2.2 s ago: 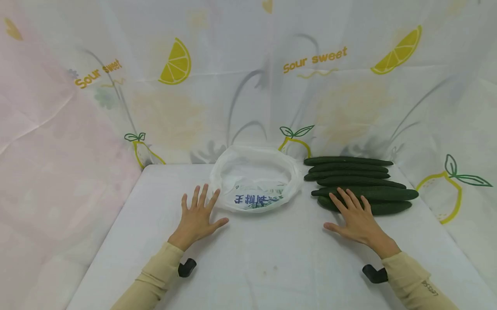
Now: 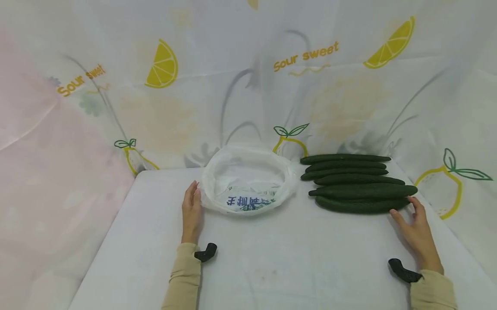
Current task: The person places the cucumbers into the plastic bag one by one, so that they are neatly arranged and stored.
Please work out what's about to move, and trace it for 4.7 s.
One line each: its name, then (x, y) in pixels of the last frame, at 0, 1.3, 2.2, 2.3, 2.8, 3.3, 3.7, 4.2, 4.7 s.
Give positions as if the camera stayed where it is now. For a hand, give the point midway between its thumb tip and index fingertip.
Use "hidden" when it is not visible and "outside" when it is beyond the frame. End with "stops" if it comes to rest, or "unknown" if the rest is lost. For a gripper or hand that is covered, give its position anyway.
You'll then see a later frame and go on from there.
curved dark green cucumber: (361, 207) (360, 208) (359, 211) (359, 211) (360, 212) (359, 215) stops
long dark green cucumber: (363, 191) (363, 191) (363, 191) (363, 191) (361, 198) (361, 201) (362, 205) stops
left hand: (192, 186) (193, 186) (198, 188) stops
right hand: (401, 204) (390, 211) (392, 213) (391, 213) (388, 215) (387, 218) (386, 223) (384, 221) (387, 217)

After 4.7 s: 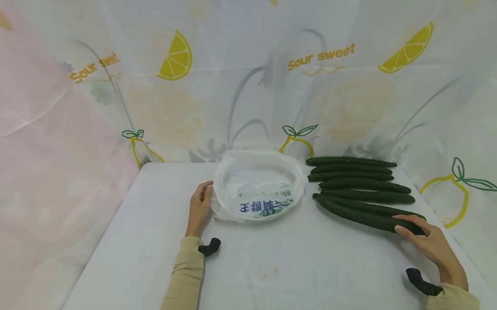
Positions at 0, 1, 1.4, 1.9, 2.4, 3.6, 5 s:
curved dark green cucumber: (366, 219) (366, 205) (355, 201) (349, 197) (340, 195) (315, 185) (276, 176)
right hand: (393, 222) (394, 211) (380, 205) (373, 202) (365, 198) (335, 185) (293, 174)

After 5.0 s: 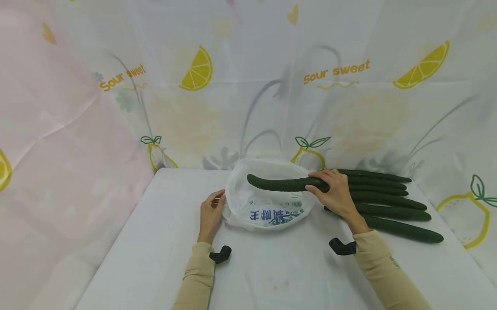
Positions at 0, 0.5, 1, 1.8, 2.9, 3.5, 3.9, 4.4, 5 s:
curved dark green cucumber: (288, 185) (279, 186) (272, 183) (260, 188) (260, 198) (261, 198) (265, 197) stops
right hand: (305, 183) (294, 182) (284, 179) (270, 186) (267, 201) (271, 201) (283, 198) (287, 196) (289, 193)

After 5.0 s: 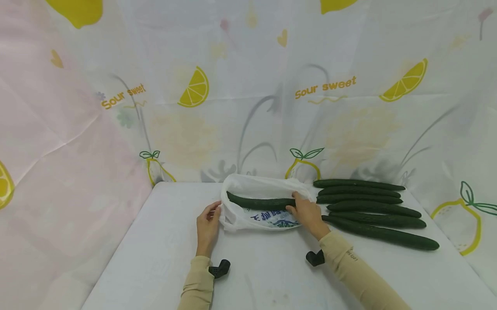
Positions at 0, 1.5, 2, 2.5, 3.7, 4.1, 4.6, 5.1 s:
left hand: (216, 205) (203, 203) (207, 203) (212, 202) stops
right hand: (286, 203) (286, 227) (293, 228) (332, 217) (379, 227) (378, 232) (377, 233) (377, 229)

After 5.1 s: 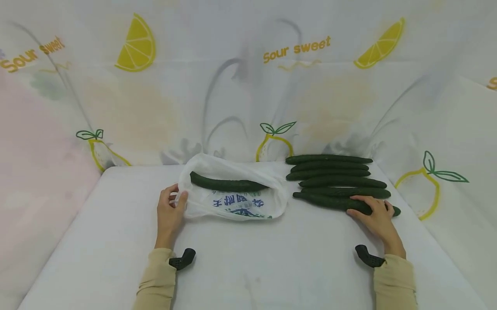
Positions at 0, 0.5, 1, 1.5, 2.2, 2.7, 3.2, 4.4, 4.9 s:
long dark green cucumber: (346, 204) (347, 205) (348, 205) (347, 204) (354, 200) (348, 192) (335, 189) (305, 191) (286, 197)
right hand: (348, 205) (348, 204) (348, 205) (348, 205) (353, 200) (350, 192) (337, 189) (301, 192) (283, 197)

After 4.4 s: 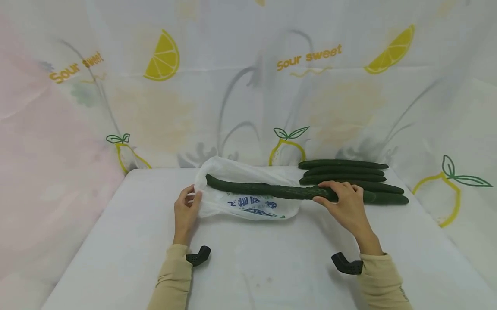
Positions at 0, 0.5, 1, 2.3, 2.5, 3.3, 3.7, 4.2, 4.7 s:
long dark green cucumber: (317, 193) (299, 198) (289, 200) (266, 199) (262, 198) (251, 196) (247, 195) (245, 195) (246, 199)
right hand: (313, 194) (295, 198) (286, 201) (262, 199) (258, 198) (245, 195) (241, 193) (238, 193) (240, 199)

